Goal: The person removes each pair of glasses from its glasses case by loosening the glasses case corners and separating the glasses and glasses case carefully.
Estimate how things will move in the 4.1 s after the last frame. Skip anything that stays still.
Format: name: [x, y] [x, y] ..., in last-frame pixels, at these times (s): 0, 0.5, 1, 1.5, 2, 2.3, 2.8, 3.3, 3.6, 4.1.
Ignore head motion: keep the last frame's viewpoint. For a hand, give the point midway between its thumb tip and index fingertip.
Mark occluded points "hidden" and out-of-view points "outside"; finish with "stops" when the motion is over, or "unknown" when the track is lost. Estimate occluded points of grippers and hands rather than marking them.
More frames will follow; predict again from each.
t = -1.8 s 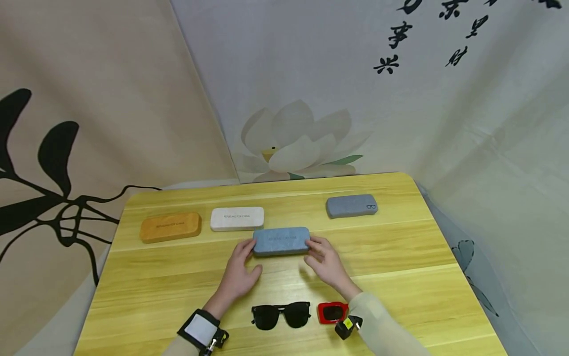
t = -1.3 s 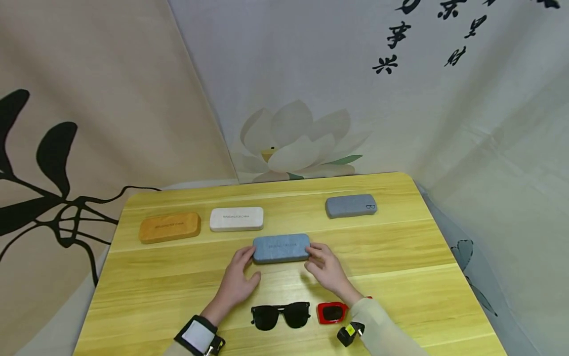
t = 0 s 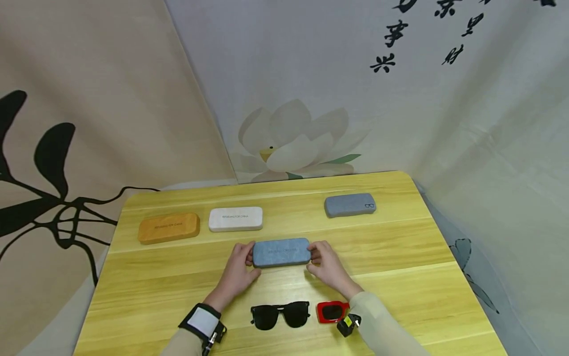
right hand: [301, 258] [296, 251] [295, 250] [295, 250] [294, 249] [295, 247] [295, 247] [295, 244] [295, 240] [296, 238]

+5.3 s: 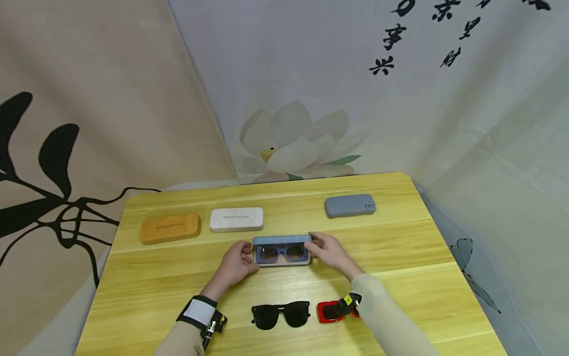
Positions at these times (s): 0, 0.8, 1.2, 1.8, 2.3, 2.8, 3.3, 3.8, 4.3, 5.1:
blue-framed sunglasses: [282, 254] [282, 254] [282, 254] [282, 254] [281, 253] [281, 254] [280, 255] [278, 255] [273, 257] [260, 265]
left hand: [250, 255] [252, 256] [254, 257] [255, 258] [256, 257] [255, 257] [254, 256] [252, 257] [248, 258] [233, 266]
right hand: [301, 237] [304, 247] [302, 250] [301, 251] [301, 251] [300, 251] [301, 252] [299, 254] [295, 258] [281, 268]

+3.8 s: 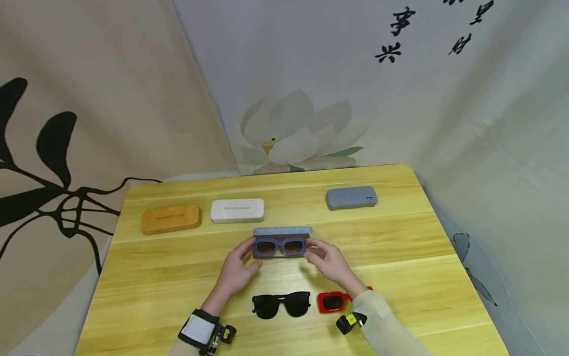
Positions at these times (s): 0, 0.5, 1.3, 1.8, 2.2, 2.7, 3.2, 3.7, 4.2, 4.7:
blue-framed sunglasses: [279, 247] [274, 249] [261, 257] [250, 264] [240, 272] [232, 281] [222, 290] [217, 300] [216, 308] [216, 312]
left hand: [253, 249] [249, 249] [234, 257] [223, 266] [215, 272] [204, 281] [195, 291] [190, 300] [188, 307] [186, 306]
right hand: [301, 247] [296, 250] [282, 260] [272, 268] [263, 275] [254, 282] [247, 288] [243, 295] [242, 297] [243, 300]

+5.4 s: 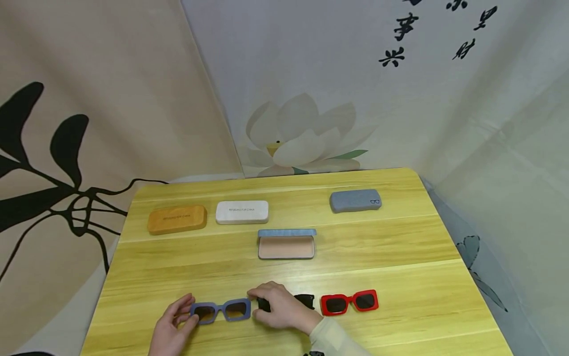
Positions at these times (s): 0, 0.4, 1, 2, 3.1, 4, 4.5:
left hand: [190, 304] [190, 294] [208, 273] [238, 248] [253, 231] stops
right hand: [246, 302] [249, 297] [263, 284] [296, 257] [310, 238] [306, 230] [306, 229]

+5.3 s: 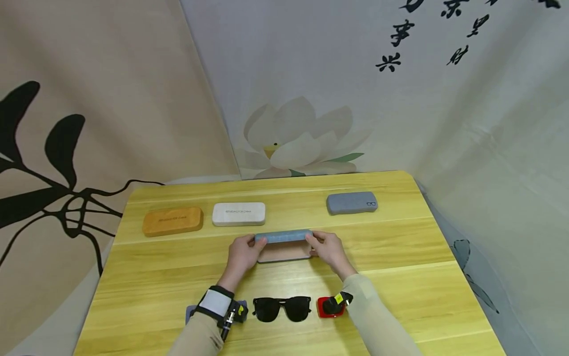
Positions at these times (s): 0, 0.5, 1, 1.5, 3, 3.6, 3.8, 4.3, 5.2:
left hand: [255, 236] [256, 239] [255, 241] [255, 242] [255, 247] stops
right hand: [303, 233] [303, 236] [302, 237] [303, 239] [303, 246] stops

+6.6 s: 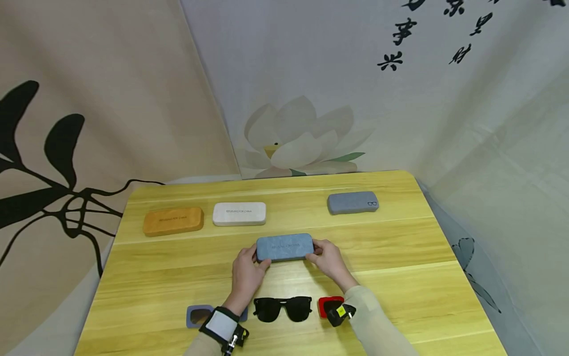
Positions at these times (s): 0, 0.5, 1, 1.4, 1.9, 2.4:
light blue glasses case: [285, 247] [287, 249] [291, 249] [294, 250] [300, 250] [302, 243]
left hand: [258, 251] [261, 252] [265, 253] [267, 254] [274, 254] [275, 248]
right hand: [303, 247] [306, 248] [309, 249] [313, 250] [320, 249] [324, 244]

